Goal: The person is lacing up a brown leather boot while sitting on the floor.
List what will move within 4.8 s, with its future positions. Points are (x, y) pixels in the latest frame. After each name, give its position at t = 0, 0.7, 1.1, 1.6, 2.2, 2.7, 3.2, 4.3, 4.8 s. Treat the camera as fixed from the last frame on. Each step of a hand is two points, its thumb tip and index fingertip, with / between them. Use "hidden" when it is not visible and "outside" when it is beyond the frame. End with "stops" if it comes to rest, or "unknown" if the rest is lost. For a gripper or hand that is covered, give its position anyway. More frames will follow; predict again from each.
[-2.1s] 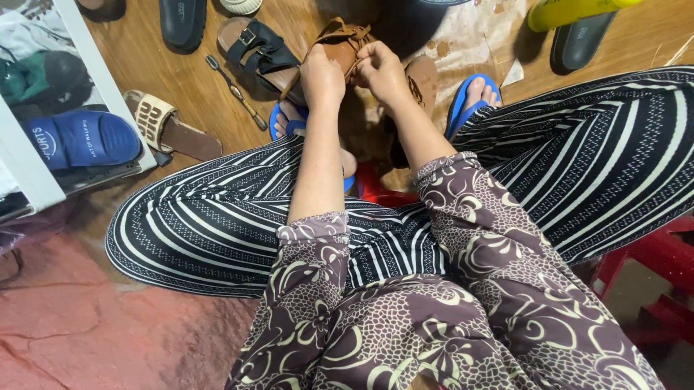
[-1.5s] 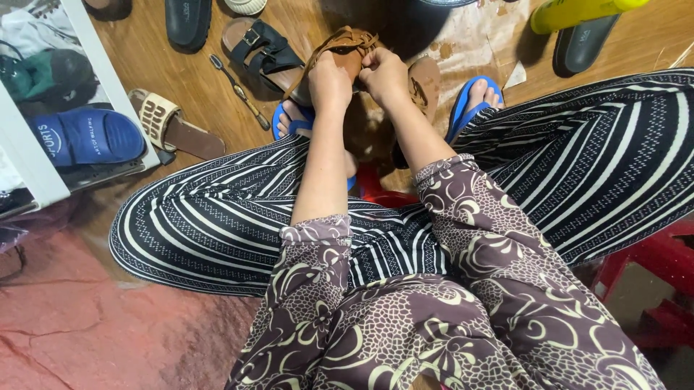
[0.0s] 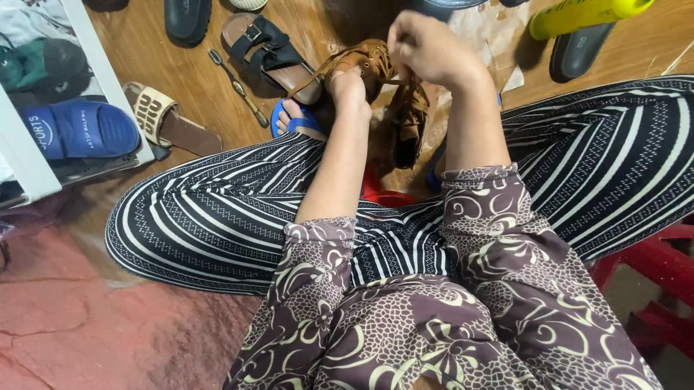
left hand: (358, 69)/(358, 67) (360, 79)/(356, 73) (366, 79)/(352, 80) (358, 73)/(355, 76) (359, 59)/(361, 60) (359, 63)/(360, 67) (348, 61)/(347, 64) (345, 47)/(345, 45) (347, 62)/(349, 56)
right hand: (401, 52)/(394, 53) (384, 54)/(373, 54) (382, 54)/(370, 58) (374, 56)/(366, 55) (370, 53)/(361, 50) (378, 68)/(369, 63) (361, 57)/(354, 55) (281, 181)/(277, 190) (346, 51)/(352, 48)

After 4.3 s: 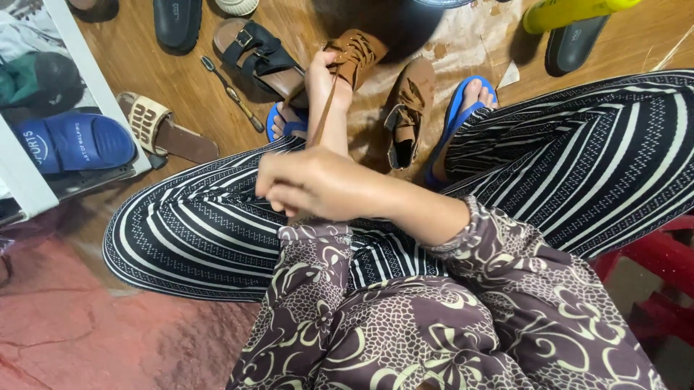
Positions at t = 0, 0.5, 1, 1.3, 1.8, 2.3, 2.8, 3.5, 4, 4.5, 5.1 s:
brown leather lace-up boot: (352, 56) (345, 75) (351, 63) (357, 62) (348, 63) (358, 61) (355, 58) (354, 61) (354, 58) (347, 61) (336, 69)
left hand: (335, 49)/(336, 47) (338, 63)/(341, 58) (344, 88)/(324, 76) (325, 73)/(331, 68) (288, 40)/(291, 24) (339, 71)/(331, 67) (334, 66)/(342, 54) (337, 65)/(350, 63) (342, 71)/(351, 63) (301, 60)/(310, 55) (266, 60)/(272, 61)
right hand: (273, 190)/(270, 199) (337, 53)/(343, 50) (406, 8)/(408, 6) (386, 21)/(386, 21) (381, 42)/(380, 32) outside (369, 54)/(366, 50) (371, 71)/(363, 73) (359, 72)/(360, 78) (365, 74)/(366, 63) (356, 35)/(352, 25)

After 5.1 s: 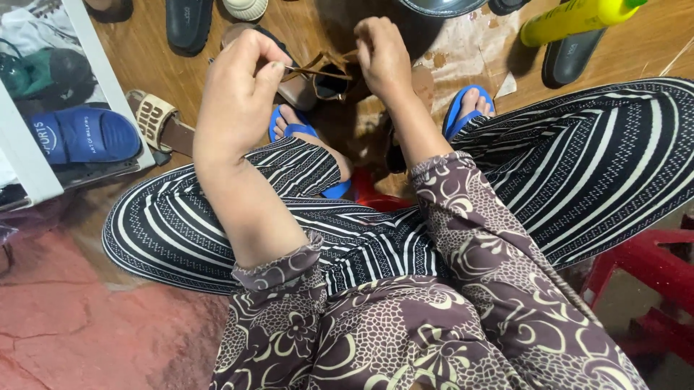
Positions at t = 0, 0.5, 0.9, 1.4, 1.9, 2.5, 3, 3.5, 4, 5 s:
brown leather lace-up boot: (340, 76) (348, 78) (359, 77) (364, 73) (370, 71) (347, 82) (352, 75) (354, 76) (358, 80) (344, 87)
left hand: (273, 64)/(279, 65) (268, 60)/(276, 64) (289, 74)/(290, 75) (321, 86)/(342, 71) (363, 69)/(353, 37) (312, 47)/(326, 64) (297, 63)/(273, 31) (341, 60)/(345, 62) (349, 64)/(348, 74) outside
right hand: (361, 45)/(358, 35) (330, 28)/(333, 31) outside/(368, 1) unknown

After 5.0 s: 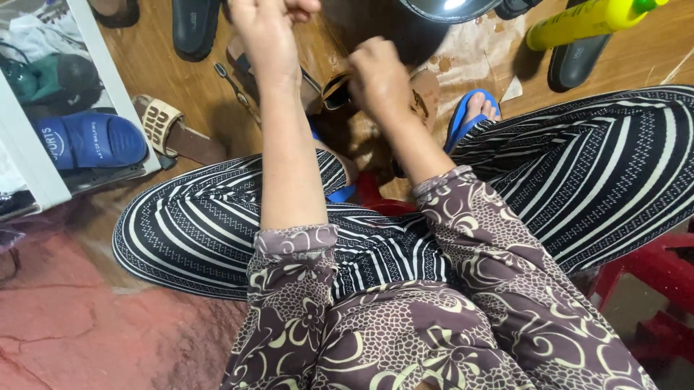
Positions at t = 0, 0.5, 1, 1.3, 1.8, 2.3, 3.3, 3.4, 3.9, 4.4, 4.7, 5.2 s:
brown leather lace-up boot: (347, 89) (360, 81) (370, 75) (364, 74) (367, 77) (368, 79) (368, 81) (368, 80) (367, 80) (369, 81) (368, 77) (365, 70)
left hand: outside (309, 41)/(313, 41) (346, 75)/(343, 80) (351, 76)/(350, 78) (351, 87)/(355, 85) (352, 84)/(345, 84) (351, 81)/(354, 78) (350, 81)/(354, 79) (347, 85)/(350, 82) (347, 91)/(349, 86) (348, 92)/(351, 89) (355, 77)/(359, 77)
right hand: (354, 73)/(347, 66) (374, 36)/(365, 33) outside/(404, 12) (377, 59)/(375, 56) (376, 60)/(365, 60) (360, 59)/(356, 60) (361, 65)/(351, 64) (363, 63)/(352, 66) (362, 65)/(360, 66) (371, 66)/(363, 64) (382, 62)/(368, 70) (365, 71)/(374, 61)

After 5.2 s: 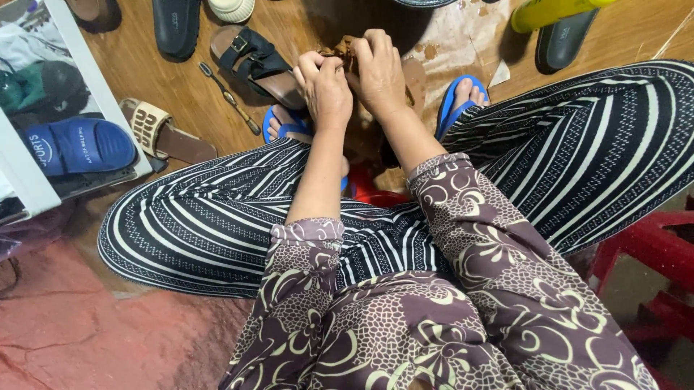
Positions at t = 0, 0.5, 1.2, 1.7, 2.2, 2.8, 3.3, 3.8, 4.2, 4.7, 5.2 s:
left hand: (338, 70)/(343, 70) (335, 69)/(342, 67) (331, 70)/(338, 49) (336, 36)/(337, 45) (344, 53)/(346, 54) (338, 43)/(340, 50) (337, 53)/(339, 52) (322, 41)/(330, 45) (336, 34)/(332, 34) (313, 43)/(321, 38) (304, 34)/(294, 53)
right hand: (348, 63)/(356, 53) (361, 57)/(360, 58) (359, 89)/(374, 59) (369, 67)/(377, 74) (356, 23)/(353, 38) (349, 48)/(349, 42) (367, 39)/(370, 39) (375, 47)/(376, 37) (373, 46)/(376, 41) (388, 55)/(392, 51) (397, 59)/(401, 50)

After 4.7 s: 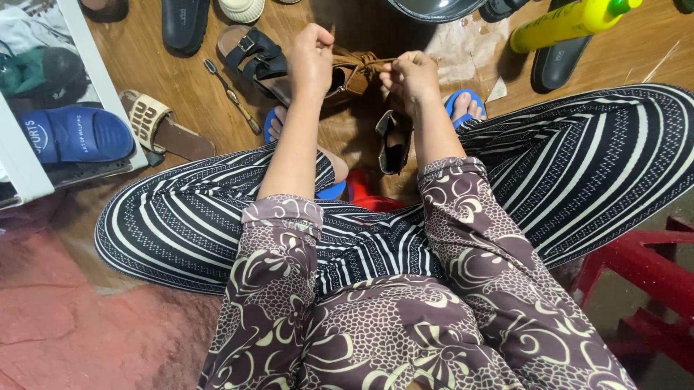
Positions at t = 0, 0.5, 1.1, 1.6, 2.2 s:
brown leather lace-up boot: (355, 78) (354, 77) (354, 73) (278, 21) (93, 93)
left hand: (323, 50)/(331, 45) (316, 40)/(305, 58) (345, 60)/(343, 75) (243, 49)/(236, 84) (12, 103)/(75, 67)
right hand: (395, 65)/(399, 62) (403, 71)/(407, 61) (381, 84)/(358, 69) (367, 23)/(353, 16) (377, 15)/(355, 13)

